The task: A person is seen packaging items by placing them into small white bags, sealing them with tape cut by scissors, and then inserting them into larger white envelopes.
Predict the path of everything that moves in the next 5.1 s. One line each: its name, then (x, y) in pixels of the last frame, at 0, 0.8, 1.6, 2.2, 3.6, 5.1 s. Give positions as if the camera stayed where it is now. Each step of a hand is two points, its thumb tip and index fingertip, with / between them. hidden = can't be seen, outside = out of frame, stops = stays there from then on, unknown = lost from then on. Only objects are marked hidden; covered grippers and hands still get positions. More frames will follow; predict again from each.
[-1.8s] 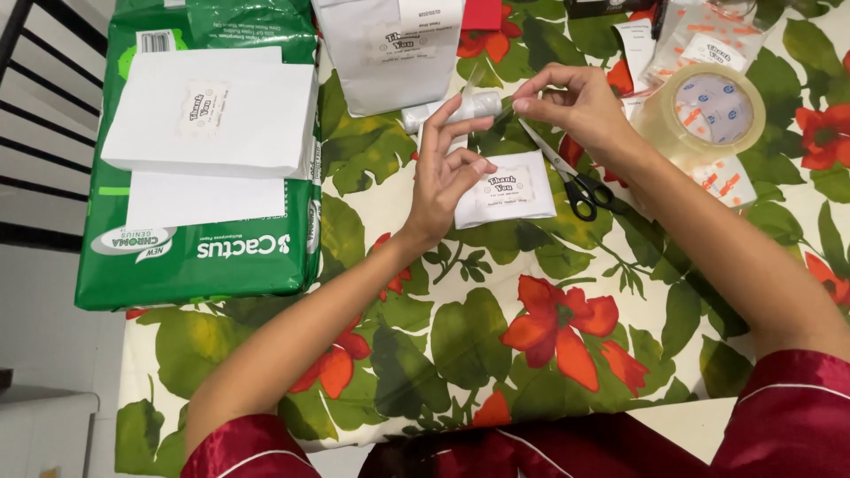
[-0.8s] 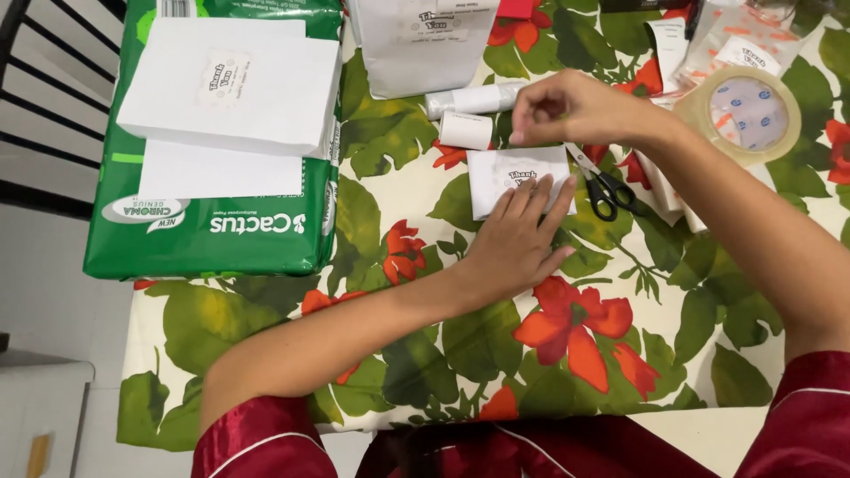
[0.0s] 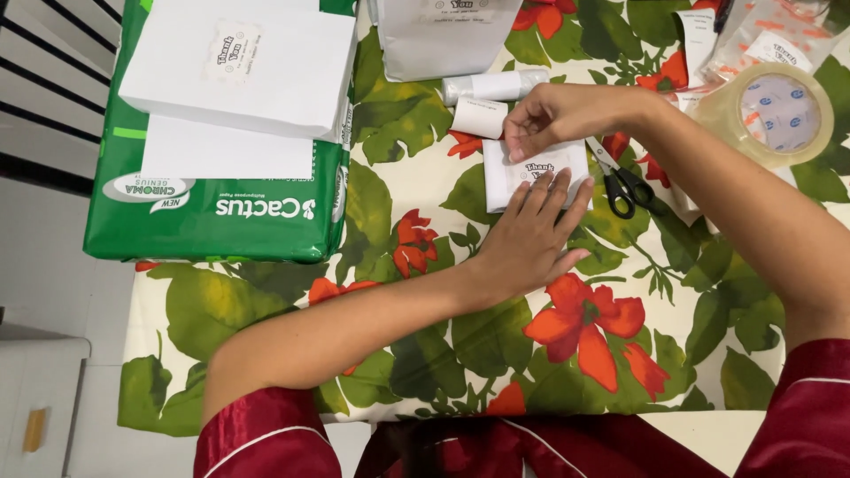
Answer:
small white Thank You packet: (535, 175) (536, 176) (537, 177) (537, 177) (576, 180) (576, 180)
black-handled scissors: (612, 170) (612, 170) (612, 170) (612, 170) (617, 167) (731, 188)
clear tape strip: hidden hidden hidden hidden (592, 133) (619, 134)
left hand: (590, 254)/(589, 182) (590, 254)/(590, 183) (591, 252)/(590, 182) (593, 253)/(593, 184) (573, 143)/(579, 135) (582, 133)/(602, 122)
right hand: (512, 159)/(520, 162) (509, 163)/(517, 168) (509, 190)/(519, 167) (511, 195)/(504, 134) (636, 202)/(649, 185) (774, 252)/(743, 177)

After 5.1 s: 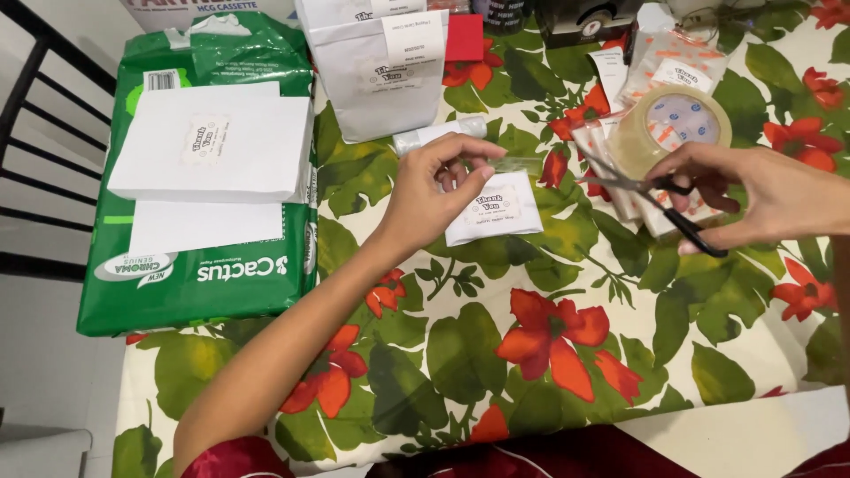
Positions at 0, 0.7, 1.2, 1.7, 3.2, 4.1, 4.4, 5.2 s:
black-handled scissors: (647, 195) (595, 194) (598, 194) (595, 194) (599, 196) (608, 194) (593, 179) (532, 179)
clear tape strip: (518, 165) (532, 181) (532, 181) (530, 182) (530, 178) (526, 169) (525, 151) (514, 151)
left hand: (488, 168)/(502, 157) (492, 187)/(513, 176) (493, 187)/(515, 178) (493, 189)/(514, 178) (493, 189)/(512, 175) (493, 184)/(506, 168) (496, 186)/(505, 155) (487, 192)/(497, 152)
right hand: (693, 246)/(653, 184) (640, 225)/(593, 193) (639, 220)/(597, 193) (642, 214)/(596, 194) (639, 210)/(603, 203) (645, 208)/(617, 193) (613, 207)/(626, 190) (544, 194)/(541, 175)

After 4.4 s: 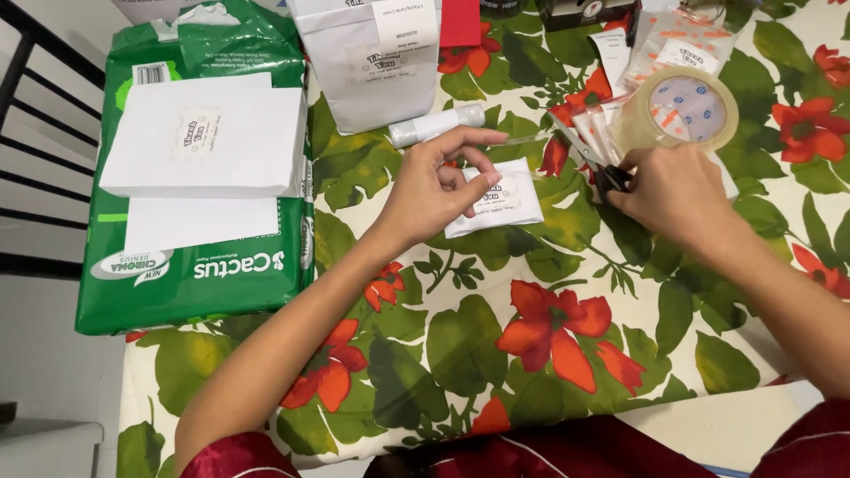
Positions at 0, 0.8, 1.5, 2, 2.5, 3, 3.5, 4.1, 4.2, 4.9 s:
black-handled scissors: (596, 166) (519, 157) stops
clear tape strip: (526, 138) (515, 138) (457, 99) (444, 98) (458, 115) (462, 121) (472, 131) (492, 152) (493, 153) (488, 148)
left hand: (496, 175)/(505, 142) (487, 181)/(497, 140) (458, 189)/(438, 118) (450, 178)/(430, 117) (455, 194)/(443, 129) (454, 191)/(452, 132) (456, 198)/(460, 138) (462, 206)/(479, 157) stops
right hand: (617, 194)/(631, 176) (546, 182)/(542, 163) (544, 155)/(541, 155) (502, 166)/(508, 172) (496, 167)/(503, 178) (496, 168)/(504, 179) (494, 173)/(503, 181) (490, 179)/(508, 179) (492, 177)/(510, 176) (495, 178)/(489, 160)

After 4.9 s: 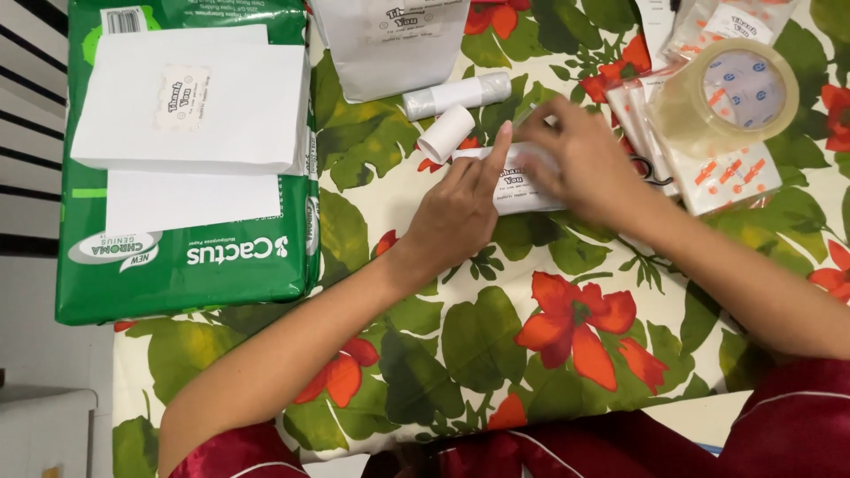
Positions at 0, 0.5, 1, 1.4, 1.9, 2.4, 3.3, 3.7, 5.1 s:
small white Thank You packet: (511, 179) (517, 178) (517, 179) (516, 177) (510, 176) (513, 174) (510, 174) (509, 173) (528, 192)
clear tape strip: (519, 125) (567, 149) (538, 157) (529, 181) (519, 190) (518, 190) (515, 193) (514, 193) hidden
left hand: (482, 193)/(509, 134) (489, 182)/(506, 138) (494, 183)/(513, 157) (477, 180)/(506, 159) (485, 191)/(496, 190) (497, 208)/(506, 198) (493, 218)/(492, 209) (492, 217)/(491, 208) (504, 232)/(460, 154)
right hand: (523, 159)/(517, 138) (572, 160)/(575, 131) (551, 163)/(553, 157) (547, 191)/(544, 194) (538, 190)/(538, 197) (536, 192)/(534, 196) (535, 194)/(546, 197) (538, 194)/(559, 195) (561, 220)/(559, 171)

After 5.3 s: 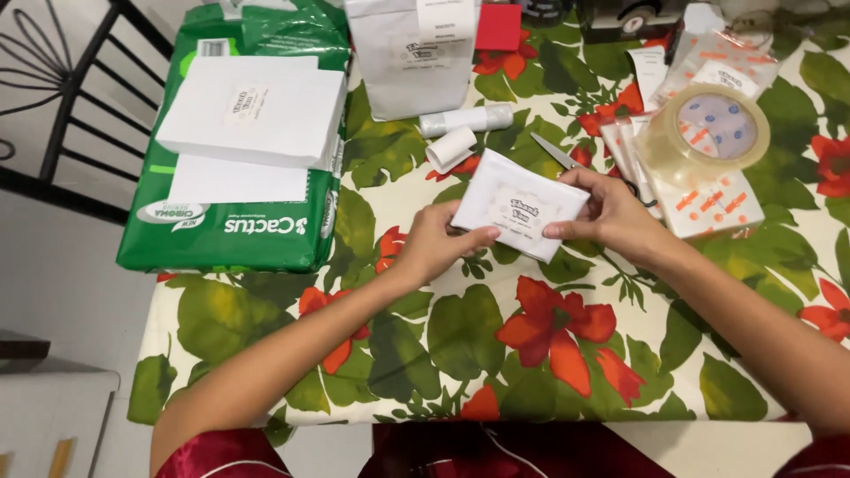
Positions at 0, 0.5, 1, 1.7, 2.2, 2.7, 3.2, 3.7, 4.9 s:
small white Thank You packet: (521, 206) (528, 236) (528, 237) (554, 216) (675, 60) (571, 108) (506, 115) (499, 172) (481, 214)
large white Thank You paper bag: (252, 112) (252, 112) (286, 105) (265, 63) (517, 207) (510, 203) (503, 193) (501, 216) (485, 230)
left hand: (499, 234)/(484, 221) (388, 139)/(380, 129) (200, 100)/(207, 104) (175, 8)/outside (505, 156)/(514, 138) (495, 198)/(432, 120) (489, 200)/(461, 141) (491, 215)/(476, 165) (492, 263)/(473, 169)
right hand: (545, 237)/(549, 195) (553, 233)/(539, 221) (551, 232)/(539, 220) (581, 220)/(564, 191) (732, 43)/outside (639, 79)/(616, 57) (564, 98)/(553, 68) (558, 183)/(562, 163) (513, 218)/(544, 230)

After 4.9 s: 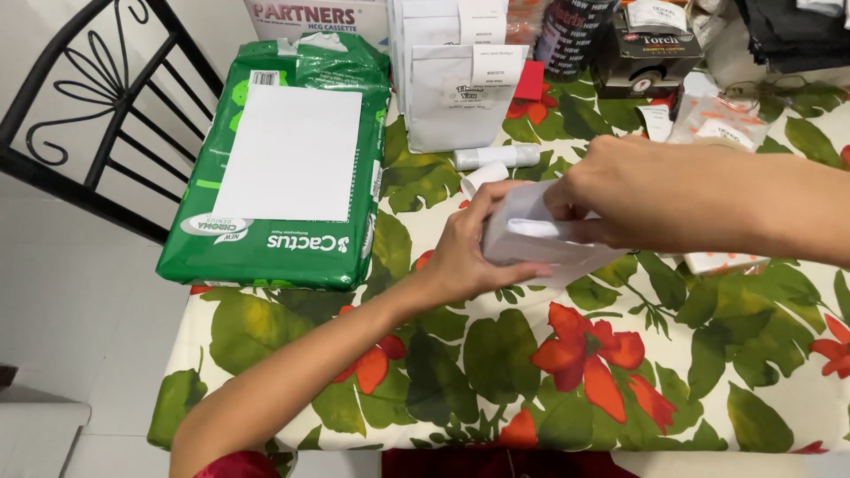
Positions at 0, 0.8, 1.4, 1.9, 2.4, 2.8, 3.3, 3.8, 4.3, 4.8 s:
large white Thank You paper bag: (545, 242) (554, 223) (525, 239) (558, 328) (565, 321) (531, 279) (545, 266) (538, 238) stops
wrapped roll with white label: (497, 157) (497, 157) (497, 157) (499, 151) (519, 143) (674, 275) (590, 250) (572, 232) hidden hidden
left hand: (546, 275)/(528, 189) (520, 286)/(505, 229) (513, 283)/(500, 238) (499, 293)/(507, 265) (491, 287)/(504, 248) (496, 287)/(500, 235) (493, 281)/(499, 233) (498, 280)/(494, 238) stops
right hand: (570, 232)/(600, 244) (572, 253)/(557, 248) (578, 242)/(587, 257) (526, 157)/(513, 119) (538, 159)/(534, 137) (713, 227)/(689, 166) (644, 248)/(587, 223) (593, 248)/(590, 215) (602, 241)/(587, 262) (600, 229)/(595, 251)

